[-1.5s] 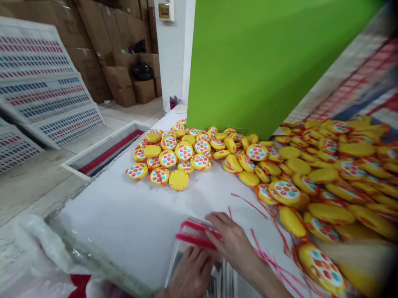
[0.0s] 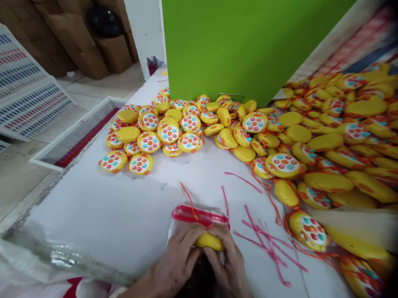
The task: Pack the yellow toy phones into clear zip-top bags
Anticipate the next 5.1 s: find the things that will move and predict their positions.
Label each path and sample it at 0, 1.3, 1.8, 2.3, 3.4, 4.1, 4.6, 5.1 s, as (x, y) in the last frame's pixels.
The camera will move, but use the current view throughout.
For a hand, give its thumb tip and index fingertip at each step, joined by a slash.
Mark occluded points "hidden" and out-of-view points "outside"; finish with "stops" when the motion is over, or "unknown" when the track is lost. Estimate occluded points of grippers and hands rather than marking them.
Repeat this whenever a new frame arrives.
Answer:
yellow toy phone: (209, 241) (226, 248) (215, 247) (214, 292) (205, 282) (206, 277) (194, 278) (44, 113)
clear plastic bag: (198, 248) (197, 261) (202, 271) (201, 272) (200, 270) (198, 269) (196, 258) (38, 114)
left hand: (198, 244)/(209, 232) (210, 251)/(213, 240) (188, 251)/(194, 256) (195, 226)/(195, 236) (183, 234)/(186, 238) (183, 232)/(181, 233) (179, 240)/(174, 242) (62, 141)/(55, 133)
right hand: (209, 245)/(209, 233) (233, 252)/(219, 228) (218, 256)/(215, 226) (215, 258)/(208, 262) (300, 265)/(302, 269) (224, 241)/(224, 245) (228, 246)/(226, 258) (199, 222)/(189, 218)

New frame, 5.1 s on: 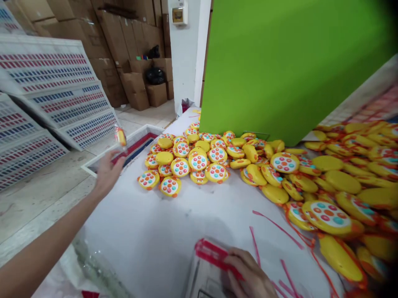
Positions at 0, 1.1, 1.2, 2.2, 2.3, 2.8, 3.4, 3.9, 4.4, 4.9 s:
yellow toy phone: (217, 173) (217, 173) (217, 173) (232, 204) (240, 210) outside outside outside outside outside
yellow toy phone: (170, 186) (186, 190) (194, 194) (212, 208) stops
yellow toy phone: (149, 179) (158, 186) (164, 192) (188, 206) (188, 209) stops
yellow toy phone: (180, 167) (180, 167) (180, 167) (173, 189) stops
clear plastic bag: (213, 275) (213, 275) (213, 275) (213, 275) (213, 275) (213, 275) (213, 275) (213, 275) (214, 296) outside
left hand: (125, 157)/(122, 151) (167, 147)/(162, 145) (168, 150)/(163, 149) (179, 194)/(172, 182) (185, 209)/(180, 194) outside/(240, 294) (229, 292)/(231, 279) (225, 290)/(231, 286) (226, 292)/(235, 294) outside
right hand: (226, 263)/(215, 254) (161, 201)/(156, 197) (170, 209)/(163, 205) (234, 212)/(229, 191) (238, 215)/(236, 195) outside/(257, 285) outside/(259, 284) outside/(258, 296) outside/(248, 288) (245, 295)/(239, 259)

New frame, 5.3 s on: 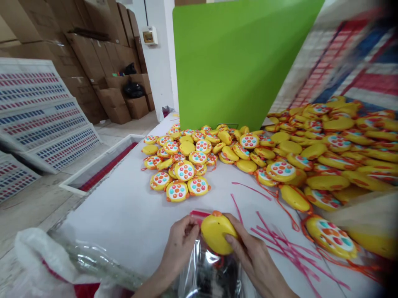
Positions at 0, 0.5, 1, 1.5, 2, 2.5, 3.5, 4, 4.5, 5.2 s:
yellow toy phone: (218, 233) (219, 274) (224, 279) (226, 280) (225, 275) (193, 234) hidden hidden hidden hidden
yellow toy phone: (185, 171) (185, 171) (185, 171) (185, 171) (185, 171) (185, 171) (230, 223) (236, 247) (232, 245) (238, 239)
clear plastic bag: (211, 265) (211, 266) (218, 267) (218, 275) (218, 274) (189, 236) hidden hidden hidden hidden
pink peel-off strip: hidden (207, 223) (256, 234) hidden hidden hidden hidden hidden hidden hidden
left hand: (199, 222)/(200, 229) (206, 226)/(210, 231) (205, 229)/(206, 237) (208, 230)/(206, 235) (199, 227)/(198, 230) (170, 205)/(167, 205) (218, 247)/(224, 243) (217, 252)/(226, 229) (217, 249)/(224, 231) (213, 248)/(220, 236)
right hand: (230, 233)/(224, 214) (214, 230)/(209, 231) (267, 235)/(267, 238) (279, 261)/(270, 254) (241, 243)/(243, 248) (229, 208)/(221, 202) (231, 231)/(232, 218) (239, 253)/(234, 230) (233, 249)/(229, 237) (250, 241)/(246, 233)

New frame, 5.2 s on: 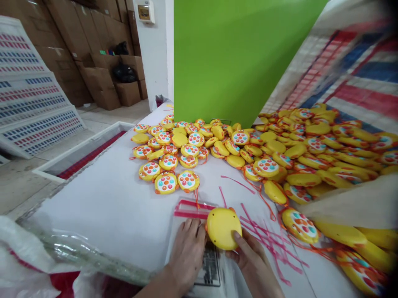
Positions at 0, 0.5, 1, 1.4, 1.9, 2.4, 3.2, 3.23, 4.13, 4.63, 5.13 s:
yellow toy phone: (224, 228) (228, 208) (217, 213) (210, 218) (215, 223) (203, 265) (201, 265) (200, 264) (206, 263) (207, 262) (95, 135)
clear plastic bag: (199, 252) (199, 252) (198, 248) (202, 258) (198, 260) (199, 259) (198, 257) (198, 257) (204, 260) (203, 260) (94, 133)
pink peel-off strip: hidden hidden hidden hidden hidden (202, 219) (212, 223) (223, 224) hidden hidden hidden
left hand: (199, 237)/(207, 226) (202, 233)/(207, 227) (201, 230)/(208, 232) (205, 233)/(210, 238) (186, 212)/(187, 221) (197, 214)/(196, 224) (192, 221)/(197, 233) (191, 221)/(195, 232) (190, 220)/(189, 225) (188, 227)/(183, 232) (101, 159)/(102, 151)
right hand: (235, 230)/(231, 223) (241, 210)/(237, 200) unknown

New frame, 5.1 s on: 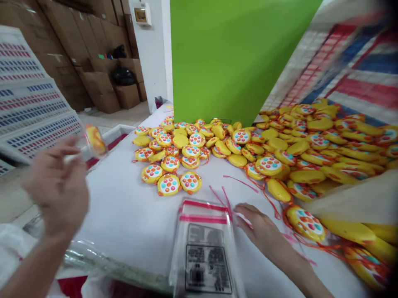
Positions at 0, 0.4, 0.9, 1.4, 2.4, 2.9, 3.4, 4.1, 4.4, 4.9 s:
yellow toy phone: (190, 181) (185, 181) (210, 206) (211, 233) (224, 193) (229, 213) (238, 247) (212, 225) (214, 223) (210, 266)
clear plastic bag: (204, 252) (204, 252) (204, 252) (204, 252) (204, 252) (210, 240) (216, 229) (210, 269) (203, 266) (203, 262)
left hand: (102, 164)/(103, 156) (211, 242)/(214, 229) (206, 232)/(211, 229) (202, 239)/(208, 224) unknown
right hand: (238, 215)/(231, 212) (190, 190)/(182, 173) (208, 210)/(207, 197) (213, 242)/(213, 228) (229, 187)/(224, 189) unknown

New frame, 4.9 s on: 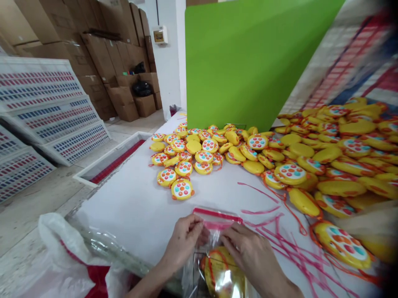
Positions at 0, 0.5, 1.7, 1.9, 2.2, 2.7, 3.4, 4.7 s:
clear plastic bag: (216, 263) (208, 262) (210, 268) (214, 270) (216, 269) (220, 264) stops
left hand: (206, 222)/(207, 231) (206, 233)/(214, 240) (205, 228)/(204, 233) (208, 227)/(205, 232) (207, 226)/(204, 230) (211, 227)/(207, 231) (211, 228)/(208, 232) (199, 234)/(193, 239)
right hand: (225, 235)/(224, 244) (214, 227)/(210, 234) (330, 291)/(323, 281) (327, 280)/(322, 271) (270, 259)/(273, 273) (288, 263)/(290, 272) (237, 240)/(238, 244) (247, 219)/(245, 219)

